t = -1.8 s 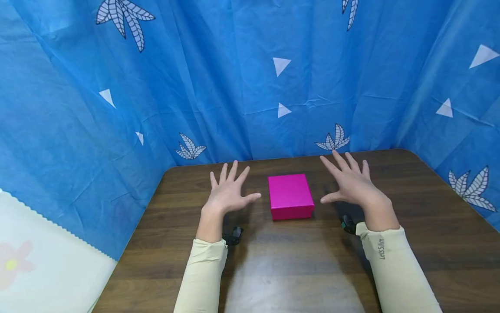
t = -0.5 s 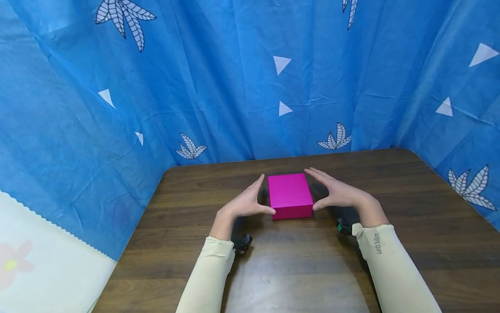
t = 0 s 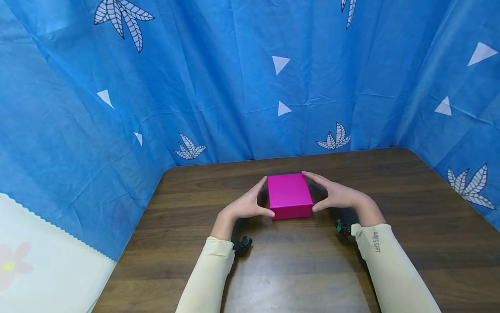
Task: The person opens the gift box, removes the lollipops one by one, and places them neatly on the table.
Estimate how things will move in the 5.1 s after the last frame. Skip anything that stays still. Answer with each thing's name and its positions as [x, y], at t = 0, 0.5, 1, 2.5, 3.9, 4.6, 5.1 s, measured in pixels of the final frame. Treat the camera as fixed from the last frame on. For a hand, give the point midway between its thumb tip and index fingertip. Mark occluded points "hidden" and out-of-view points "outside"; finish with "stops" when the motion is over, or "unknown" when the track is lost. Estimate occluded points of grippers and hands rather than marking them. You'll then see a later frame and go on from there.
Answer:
pink gift box lid: [289, 190] [289, 191] [290, 190] [290, 183] [291, 175] [296, 172] [295, 170]
left hand: [271, 195] [271, 195] [273, 194] [272, 186] [271, 177] stops

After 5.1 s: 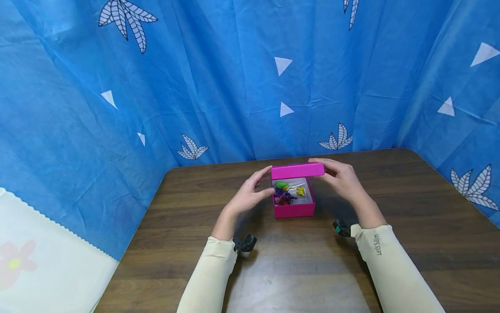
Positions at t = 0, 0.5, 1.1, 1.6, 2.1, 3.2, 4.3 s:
pink gift box lid: [298, 170] [297, 168] [294, 170] [293, 171] [292, 170] [286, 167] [271, 169]
left hand: [274, 178] [272, 173] [272, 172] [272, 172] [269, 168] [263, 164] [249, 165]
right hand: [313, 167] [313, 171] [313, 172] [312, 172] [313, 163] [306, 170] [290, 171]

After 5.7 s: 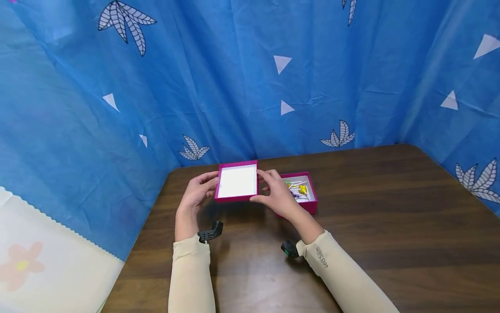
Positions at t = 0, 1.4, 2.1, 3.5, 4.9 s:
pink gift box lid: [237, 182] [233, 196] stops
left hand: [216, 175] [215, 191] [216, 195] [239, 166] [280, 188]
right hand: [251, 185] [246, 202] unknown

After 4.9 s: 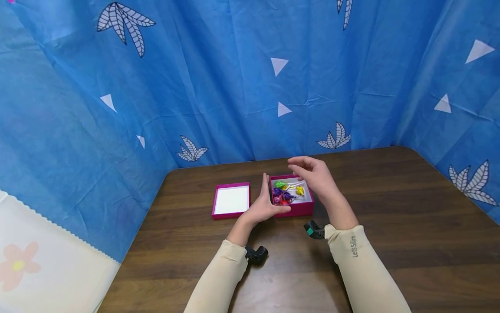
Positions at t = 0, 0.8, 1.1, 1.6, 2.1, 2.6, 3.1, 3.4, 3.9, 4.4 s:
purple lollipop: [277, 191] [277, 191] [277, 191] [277, 191] [277, 190] [277, 190] [277, 188] [276, 185] [286, 167] [305, 158]
right hand: [290, 164] [286, 173] [281, 181] [275, 189] [274, 193] [274, 194] [275, 193] [275, 189] [285, 169] [306, 157]

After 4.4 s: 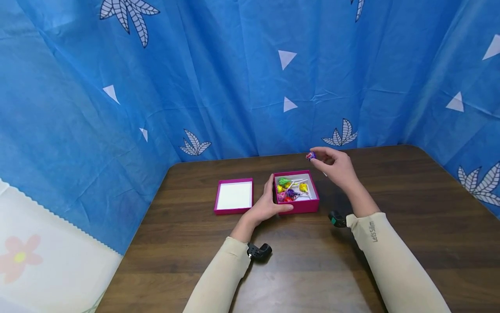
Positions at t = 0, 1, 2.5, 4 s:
purple lollipop: [311, 156] [324, 166] [324, 179] [324, 179]
right hand: [312, 155] [327, 164] [327, 175] [327, 168]

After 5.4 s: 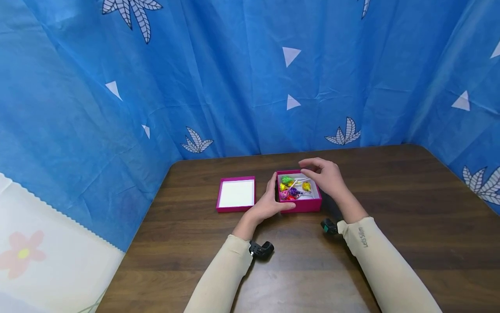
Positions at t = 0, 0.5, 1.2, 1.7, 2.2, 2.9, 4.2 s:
green lollipop: [287, 180] [287, 180] [287, 180] [284, 182] [283, 183] [288, 176] [333, 167]
right hand: [301, 167] [291, 174] [287, 179] [284, 182] [283, 181] [291, 173] [341, 166]

